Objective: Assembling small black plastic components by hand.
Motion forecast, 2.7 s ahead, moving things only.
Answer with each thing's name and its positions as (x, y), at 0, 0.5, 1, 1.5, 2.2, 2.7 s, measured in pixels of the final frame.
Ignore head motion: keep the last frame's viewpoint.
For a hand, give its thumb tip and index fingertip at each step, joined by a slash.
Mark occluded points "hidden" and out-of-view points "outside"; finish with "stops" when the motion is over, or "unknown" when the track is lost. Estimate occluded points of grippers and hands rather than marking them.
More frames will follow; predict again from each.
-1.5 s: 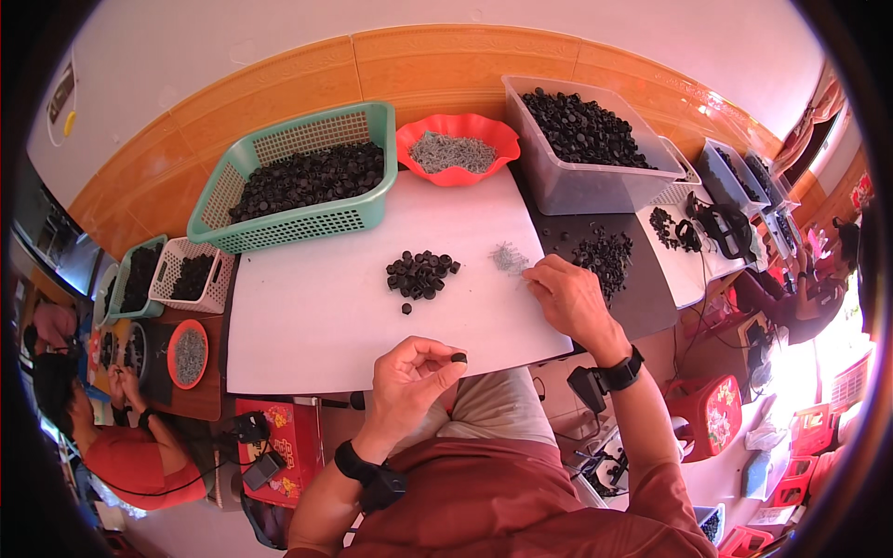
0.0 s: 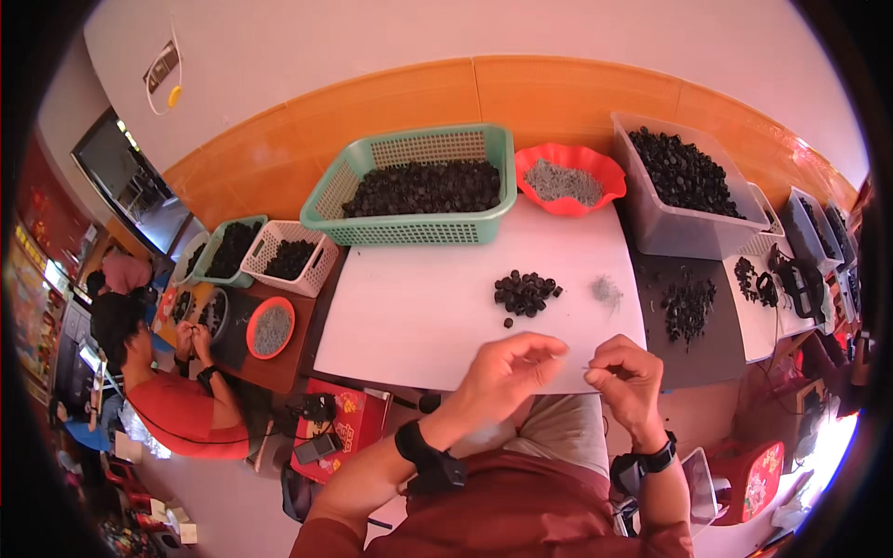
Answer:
small black plastic cap: (508, 322) (508, 322) (507, 321) (515, 330) (527, 354) (530, 357)
tiny grey pin: (585, 368) (573, 370) (561, 371) (568, 363) (535, 358) (537, 358)
left hand: (547, 352)/(550, 333) (551, 394)/(555, 389) (507, 331)/(505, 316) (509, 337)/(512, 327) (510, 354)/(522, 346) (516, 358)/(524, 351)
right hand: (585, 372)/(591, 367) (561, 399)/(560, 391) (570, 376)/(565, 372) (573, 368)/(571, 364) (540, 364)/(535, 361) (543, 361)/(540, 358)

